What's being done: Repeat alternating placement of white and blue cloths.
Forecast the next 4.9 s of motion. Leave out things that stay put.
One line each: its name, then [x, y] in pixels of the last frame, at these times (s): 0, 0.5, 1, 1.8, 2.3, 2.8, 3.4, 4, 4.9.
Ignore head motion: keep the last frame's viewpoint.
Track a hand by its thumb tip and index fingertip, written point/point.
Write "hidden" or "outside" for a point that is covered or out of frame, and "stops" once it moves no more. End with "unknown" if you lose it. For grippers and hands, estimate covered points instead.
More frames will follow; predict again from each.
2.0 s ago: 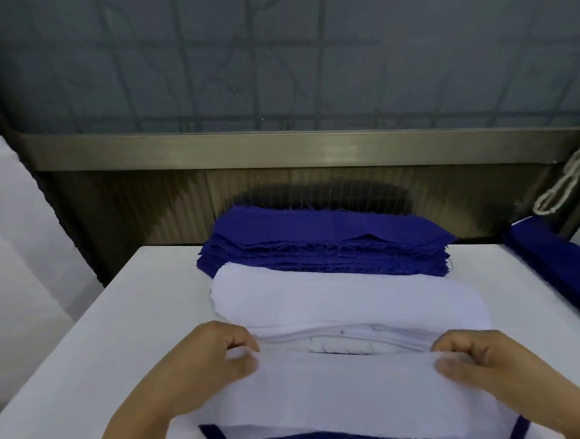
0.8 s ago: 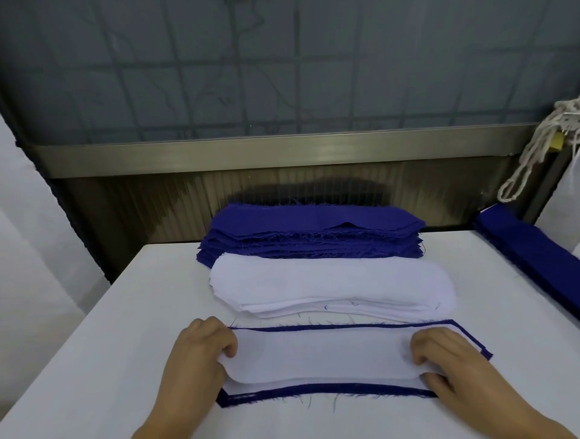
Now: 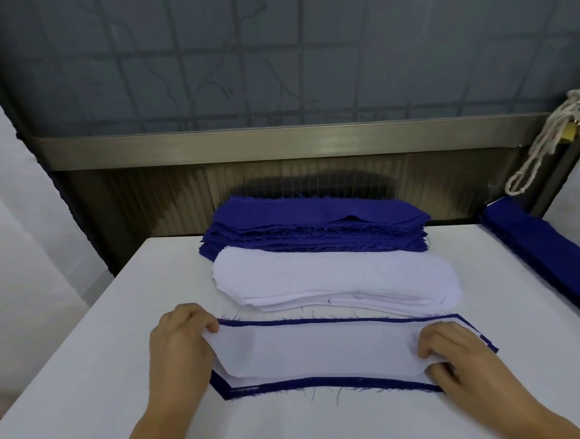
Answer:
white cloth strip: [328, 349] [339, 352] [339, 354] [340, 362] [340, 362] [340, 362] [340, 362] [340, 362] hidden
blue cloth strip: [319, 210] [319, 210] [319, 210] [319, 210] [320, 210] [324, 220] [341, 353] [332, 338] [336, 347]
left hand: [183, 355]/[211, 334] [289, 383]/[292, 350] [272, 357]/[281, 354] [279, 224]/[276, 198] [272, 217]/[276, 217] [265, 234]/[269, 228] [258, 338]/[268, 335] [242, 359]/[264, 348] [246, 389]/[268, 382]
right hand: [445, 371]/[428, 363] [436, 373]/[430, 370] [409, 363]/[396, 354] [381, 228]/[378, 205] [385, 222]/[381, 218] [401, 236]/[389, 229] [419, 319]/[415, 329] [433, 352]/[421, 353] [456, 366]/[448, 357]

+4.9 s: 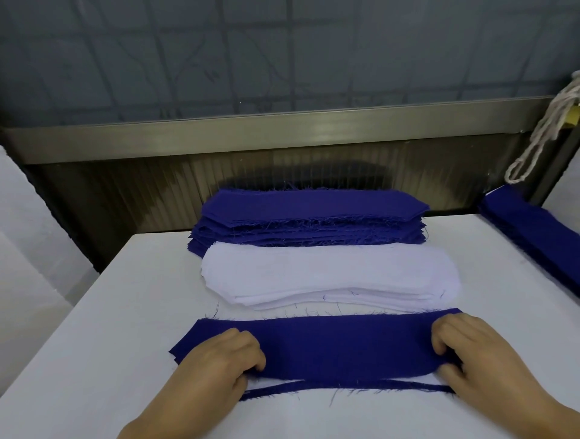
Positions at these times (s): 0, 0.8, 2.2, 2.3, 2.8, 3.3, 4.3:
blue cloth strip: [331, 348] [331, 349] [342, 337] [342, 337] [342, 337] [342, 337] hidden
blue cloth strip: [314, 204] [314, 204] [314, 204] [314, 204] [316, 200] [320, 196] [338, 340]
left hand: [237, 393]/[259, 386] [247, 395]/[270, 388] [271, 223]/[270, 198] [270, 216]/[268, 195] [264, 215]/[268, 221] [310, 217]/[307, 200] [242, 299]/[260, 303]
right hand: [457, 363]/[448, 355] [458, 359]/[452, 358] [378, 220]/[373, 199] [380, 220]/[373, 205] [380, 210]/[376, 209] [375, 207]/[371, 208] [414, 297]/[410, 302]

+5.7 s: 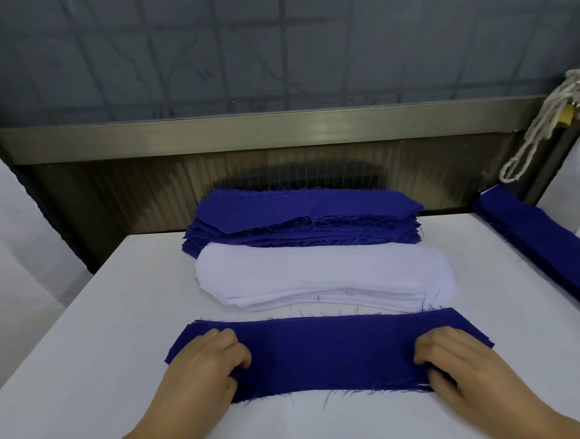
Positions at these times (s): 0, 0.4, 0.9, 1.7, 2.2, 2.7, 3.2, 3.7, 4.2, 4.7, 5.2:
blue cloth strip: [328, 352] [327, 353] [329, 382] stops
white cloth strip: [324, 267] [324, 267] [324, 267] [324, 265] [326, 261] [330, 332] [326, 348] stops
left hand: [213, 416]/[246, 390] [268, 363]/[265, 371] [224, 327]/[230, 324] [257, 302]/[264, 289] [247, 287]/[258, 276] [243, 309]/[249, 311] [227, 364]/[243, 369] [269, 363]/[275, 352] [274, 353]/[285, 342] [269, 291]/[266, 263] [255, 302]/[264, 286]
right hand: [438, 361]/[419, 368] [400, 366]/[396, 367] [437, 327]/[433, 321] [395, 286]/[389, 279] [414, 272]/[402, 271] [405, 309]/[401, 316] [441, 346]/[424, 354] [423, 359]/[419, 364] [417, 351]/[408, 352] [382, 293]/[374, 272] [392, 288]/[386, 282]

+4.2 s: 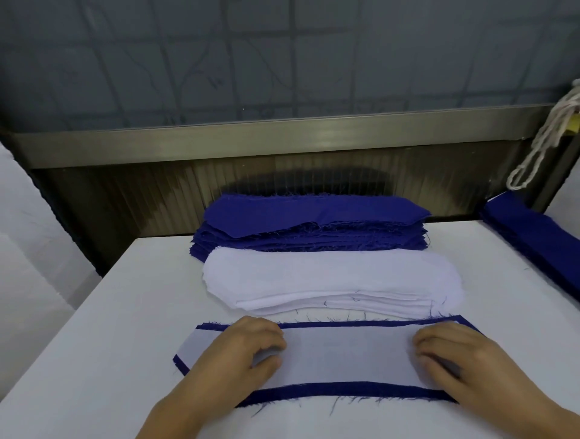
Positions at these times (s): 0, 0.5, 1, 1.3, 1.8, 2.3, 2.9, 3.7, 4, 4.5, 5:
white cloth strip: [333, 272] [333, 272] [331, 270] [331, 272] [343, 303] [333, 293] [326, 349] [329, 355] [330, 355] [332, 361] [332, 361]
left hand: [282, 357]/[292, 347] [277, 296]/[274, 267] [262, 306]/[271, 290] [254, 308]/[269, 297] [252, 298]/[264, 287] [237, 292]/[243, 290] [220, 369]/[248, 357] [268, 361]/[271, 358] [270, 365]/[281, 351] [228, 350]/[234, 351] [268, 241]/[265, 218]
right hand: [425, 357]/[416, 359] [389, 299]/[381, 278] [399, 294]/[393, 288] [403, 296]/[393, 293] [420, 291]/[413, 289] [425, 279]/[421, 286] [425, 340]/[409, 364] [409, 368]/[395, 364] [415, 378]/[399, 363] [454, 367]/[445, 356] [391, 238]/[384, 216]

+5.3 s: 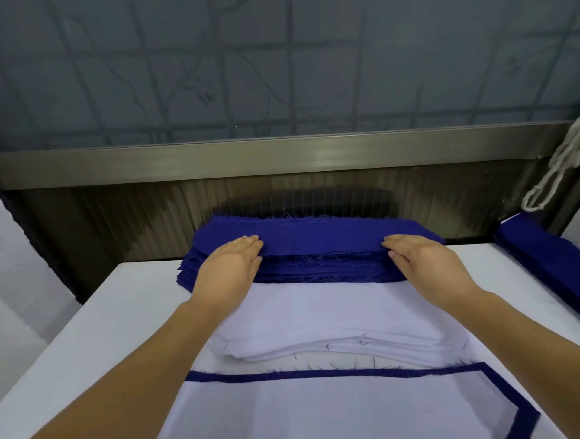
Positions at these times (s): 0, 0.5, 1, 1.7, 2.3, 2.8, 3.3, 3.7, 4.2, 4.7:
blue cloth strip: [317, 236] [317, 234] [320, 237] [347, 387] [339, 361] [340, 408] [342, 409] [341, 409] [345, 414] [347, 407]
left hand: [257, 252]/[260, 232] [248, 250]/[254, 246] [243, 249]/[249, 242] [231, 342]/[242, 344] [222, 346]/[229, 346] [222, 434]/[230, 434] [213, 433]/[234, 431] [212, 434]/[236, 435] [253, 436]/outside [245, 374]/[250, 378]
right hand: [394, 250]/[384, 238] [394, 245]/[389, 242] [398, 246]/[392, 245] [447, 342]/[434, 342] [441, 333]/[435, 337] [459, 430]/[451, 430] [462, 432]/outside outside outside [465, 390]/[470, 391]

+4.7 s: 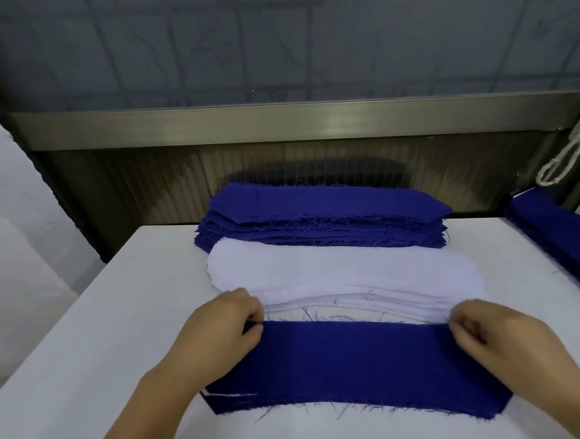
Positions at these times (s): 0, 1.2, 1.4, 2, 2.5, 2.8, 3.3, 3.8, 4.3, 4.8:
blue cloth strip: [328, 202] [336, 198] [336, 200] [348, 276] [370, 358] [351, 345] [341, 355] [345, 357] stops
left hand: [260, 320]/[264, 323] [287, 214]/[291, 213] [289, 215]/[293, 214] [262, 273]/[265, 269] [279, 344]/[271, 345] [255, 310]/[257, 312] [225, 374]/[249, 369] [239, 370]/[263, 373] [239, 373]/[271, 376] [248, 383]/[276, 379]
right hand: [462, 343]/[466, 341] [393, 214]/[392, 212] [399, 215]/[390, 214] [422, 276]/[416, 276] [438, 320]/[436, 329] [443, 311]/[441, 315] [481, 360]/[458, 360] [513, 388]/[478, 366] [507, 375]/[483, 367] [451, 375]/[444, 370]

